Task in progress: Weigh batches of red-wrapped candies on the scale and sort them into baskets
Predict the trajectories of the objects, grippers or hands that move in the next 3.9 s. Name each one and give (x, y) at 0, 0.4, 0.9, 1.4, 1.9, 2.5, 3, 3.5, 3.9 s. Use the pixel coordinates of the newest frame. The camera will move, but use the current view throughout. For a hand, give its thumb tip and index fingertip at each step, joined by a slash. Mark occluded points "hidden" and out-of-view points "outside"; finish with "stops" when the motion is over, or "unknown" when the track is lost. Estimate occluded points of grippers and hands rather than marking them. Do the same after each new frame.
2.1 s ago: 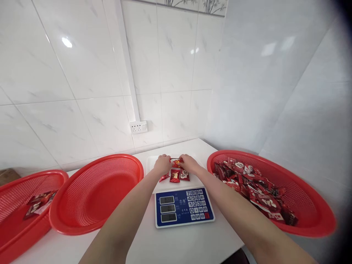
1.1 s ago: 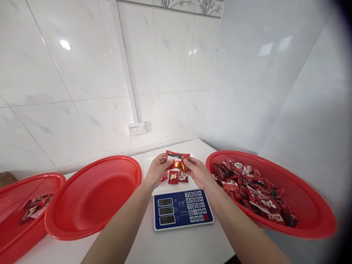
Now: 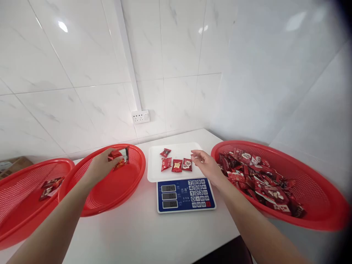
large red candy packet: (119, 157) (118, 178) stops
red candy with white lettering: (166, 164) (165, 164) (168, 160) (168, 171) (152, 166) (124, 186) (124, 186) (124, 186) hidden
red candy with gold emblem: (177, 166) (177, 166) (177, 166) (177, 166) (177, 166) (177, 166) (177, 158) (174, 163) (157, 166)
dark red candy with white print: (188, 164) (188, 164) (188, 164) (188, 164) (188, 164) (186, 165) (185, 163) (178, 158) (157, 155)
left hand: (124, 156)/(120, 153) (167, 170)/(168, 162) (167, 161)/(169, 159) (164, 162)/(164, 167) (143, 160)/(145, 163) (166, 166)/(165, 162) (180, 160)/(178, 154) (178, 153)/(178, 156) (162, 156)/(160, 154)
right hand: (192, 157)/(190, 152) (184, 167)/(180, 162) (180, 165)/(177, 158) (174, 163)/(173, 172) (176, 162)/(173, 170) (186, 169)/(183, 163) (188, 166)/(183, 165) (187, 159)/(181, 157) (182, 173)/(176, 170)

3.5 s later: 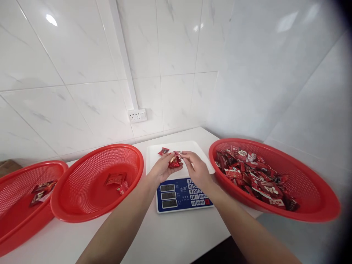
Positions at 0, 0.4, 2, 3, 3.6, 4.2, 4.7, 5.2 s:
red candy with gold emblem: (174, 163) (157, 166) hidden (109, 195) stops
dark red candy with white print: (178, 157) (157, 155) hidden hidden hidden hidden hidden hidden
orange-red packet with gold print: hidden hidden hidden hidden hidden (246, 158) (187, 167) (174, 168)
small red-and-white patterned candy: hidden hidden hidden hidden (242, 172) (224, 168) (203, 163) (195, 155)
left hand: (176, 151)/(177, 154) (162, 155)/(158, 153) unknown
right hand: (186, 158)/(180, 156) (182, 172)/(176, 169) (251, 184)/(243, 171) (242, 173)/(234, 162) (253, 174)/(236, 161) (259, 162)/(255, 151) (198, 169)/(194, 158) (185, 160)/(182, 163)

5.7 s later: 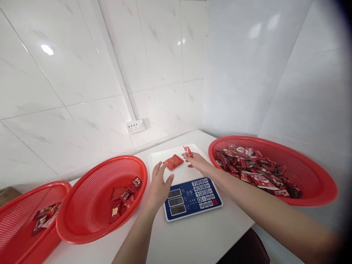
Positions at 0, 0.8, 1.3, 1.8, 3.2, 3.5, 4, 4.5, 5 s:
small red-and-white patterned candy: (188, 152) (187, 183) (174, 178) (172, 166) (168, 165) stops
orange-red packet with cream edges: hidden hidden hidden hidden hidden (249, 158) (201, 172) (190, 177) (192, 164)
red candy with white edges and round logo: hidden hidden hidden hidden hidden hidden (228, 179) (212, 183) (197, 176)
left hand: (173, 173)/(168, 161) (187, 176)/(188, 186) (177, 177)/(179, 171) (173, 166)/(176, 163) (185, 191)/(183, 182) (187, 191)/(186, 183) (193, 175)/(191, 166) (180, 175)/(175, 165) (175, 177)/(176, 168)
right hand: (181, 154)/(180, 157) (192, 185)/(197, 192) (179, 168)/(178, 169) (181, 165)/(175, 162) (252, 171)/(242, 167) (267, 154)/(256, 150) (211, 169)/(203, 162) (196, 175)/(203, 182) (195, 164)/(191, 160)

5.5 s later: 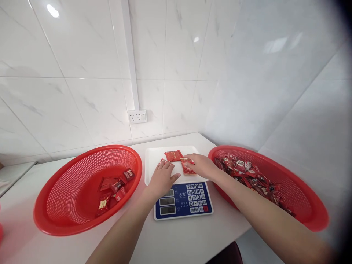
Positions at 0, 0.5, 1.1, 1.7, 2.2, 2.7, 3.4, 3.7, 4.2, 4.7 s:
red candy with white edges and round logo: (186, 171) (174, 162) (178, 162) (177, 169) (176, 168) (179, 167) stops
red candy with gold emblem: hidden hidden hidden hidden hidden hidden hidden (231, 168) (183, 178) (183, 179)
left hand: (180, 175)/(179, 167) (177, 165)/(177, 164) (169, 164)/(166, 158) (174, 173)/(177, 168) (175, 174)/(176, 167) (185, 201)/(187, 192) (189, 207)/(191, 197) (191, 203)/(192, 192) (181, 178)/(180, 177) (180, 177)/(181, 179)
right hand: (185, 163)/(181, 158) (178, 162)/(176, 157) (183, 167)/(181, 166) (179, 174)/(174, 169) (185, 171)/(179, 163) unknown

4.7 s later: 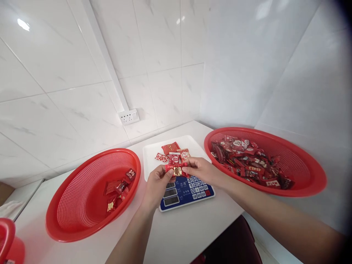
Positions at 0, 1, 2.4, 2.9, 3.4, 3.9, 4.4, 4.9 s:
small red-and-white patterned candy: (162, 158) (157, 157) hidden hidden hidden hidden (155, 154) (155, 154)
red candy with gold emblem: (177, 171) (173, 158) hidden hidden hidden hidden hidden hidden
left hand: (173, 170)/(176, 171) (160, 160)/(156, 158) (177, 162)/(170, 152) (177, 161)/(177, 147) (173, 184)/(186, 163) (176, 162)/(173, 150) (188, 158)/(176, 148) (181, 158)/(175, 149)
right hand: (182, 169)/(183, 171) (180, 153)/(174, 153) (175, 152)/(172, 148) (182, 159)/(177, 153) unknown

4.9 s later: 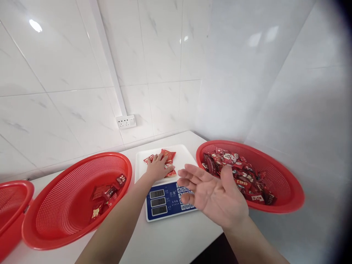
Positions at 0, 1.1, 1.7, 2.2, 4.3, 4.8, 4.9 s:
red plastic basket: (11, 211) (11, 211) (11, 211) (11, 211) hidden (77, 184) (79, 186)
left hand: (173, 167)/(168, 157) (173, 171)/(167, 159) (171, 175)/(168, 160) (169, 162)/(172, 155) unknown
right hand: (226, 162)/(187, 168) (176, 172)/(167, 163) (168, 163)/(165, 158) (172, 161)/(170, 162) (171, 186)/(168, 186) stops

